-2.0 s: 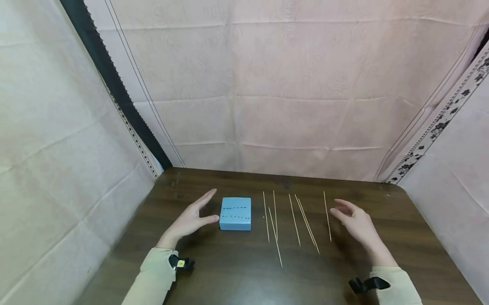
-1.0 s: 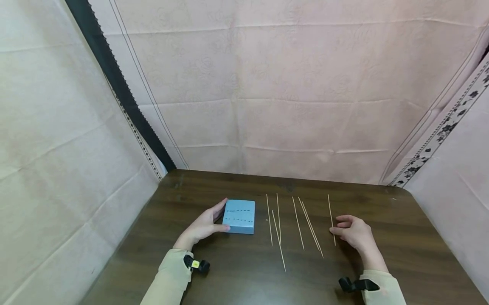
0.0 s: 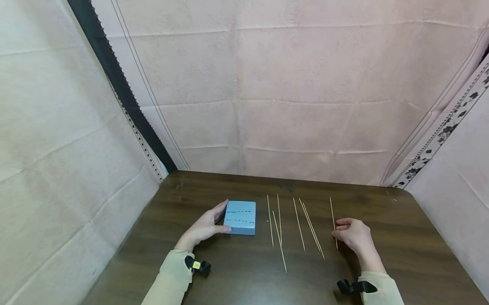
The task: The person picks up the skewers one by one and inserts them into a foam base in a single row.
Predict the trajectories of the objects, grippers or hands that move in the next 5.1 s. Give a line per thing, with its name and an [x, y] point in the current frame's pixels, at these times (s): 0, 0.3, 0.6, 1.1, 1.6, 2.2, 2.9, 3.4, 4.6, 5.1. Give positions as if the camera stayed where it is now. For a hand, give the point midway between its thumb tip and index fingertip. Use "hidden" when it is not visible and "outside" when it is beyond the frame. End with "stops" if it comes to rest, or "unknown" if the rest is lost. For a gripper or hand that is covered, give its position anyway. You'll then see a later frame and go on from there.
thin wooden skewer: [334, 223] [334, 223] [335, 224] [337, 221] [324, 208] [285, 201] [251, 196] [239, 197] [229, 201] [228, 200]
right hand: [333, 228] [334, 228] [334, 227] [336, 225] [318, 218] [278, 212] [244, 207] [233, 206] [225, 209] [225, 213]

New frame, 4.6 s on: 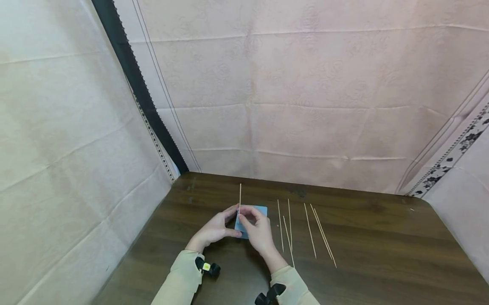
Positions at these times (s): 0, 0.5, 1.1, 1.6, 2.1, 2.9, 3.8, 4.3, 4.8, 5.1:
right hand: [236, 212] [236, 216] [236, 218] [235, 218] [236, 218] [236, 217] [255, 214] [274, 213] [291, 215] [305, 218]

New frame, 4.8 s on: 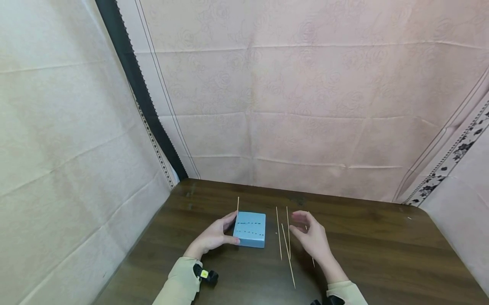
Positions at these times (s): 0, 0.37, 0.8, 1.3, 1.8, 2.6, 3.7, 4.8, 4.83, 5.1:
thin wooden skewer: [323, 245] [323, 245] [323, 245] [323, 246] [325, 247] [327, 247] [332, 241] [292, 212] [291, 212] [282, 208]
right hand: [290, 221] [303, 225] [315, 232] [319, 237] [322, 238] [325, 242] [329, 237] [286, 216] [285, 215] [275, 212]

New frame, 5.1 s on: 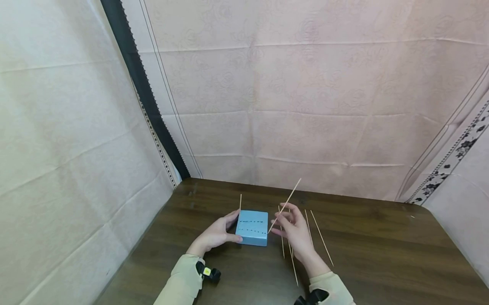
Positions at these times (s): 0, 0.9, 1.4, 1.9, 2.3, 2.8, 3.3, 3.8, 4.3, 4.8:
thin wooden skewer: [284, 206] [257, 202] [253, 204] [248, 207] stops
right hand: [277, 210] [248, 212] [245, 214] [242, 219] stops

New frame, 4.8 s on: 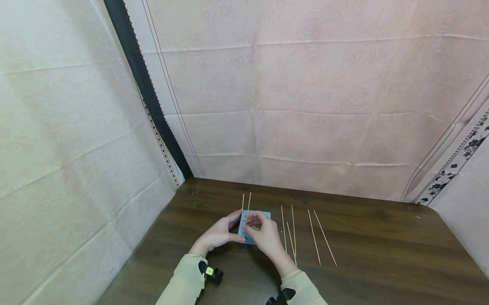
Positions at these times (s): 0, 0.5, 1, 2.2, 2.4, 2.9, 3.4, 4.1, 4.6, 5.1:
right hand: [243, 222] [244, 221] [245, 220] [257, 218] [262, 218] [282, 218] [307, 221] [321, 234] [323, 239] [323, 239]

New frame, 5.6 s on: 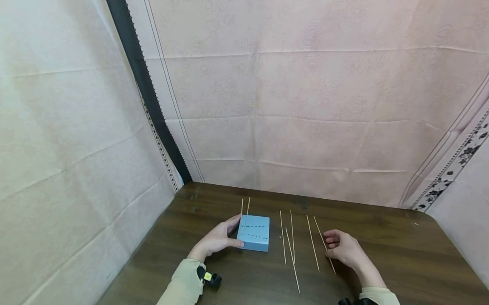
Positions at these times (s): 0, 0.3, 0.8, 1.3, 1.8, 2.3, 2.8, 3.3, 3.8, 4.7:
thin wooden skewer: [325, 245] [325, 245] [327, 243] [326, 241] [325, 238] [322, 233] [320, 225] [314, 222] [300, 220] [265, 208]
right hand: [323, 244] [323, 243] [326, 241] [325, 241] [323, 239] [320, 238] [315, 232] [310, 230] [295, 229] [257, 219]

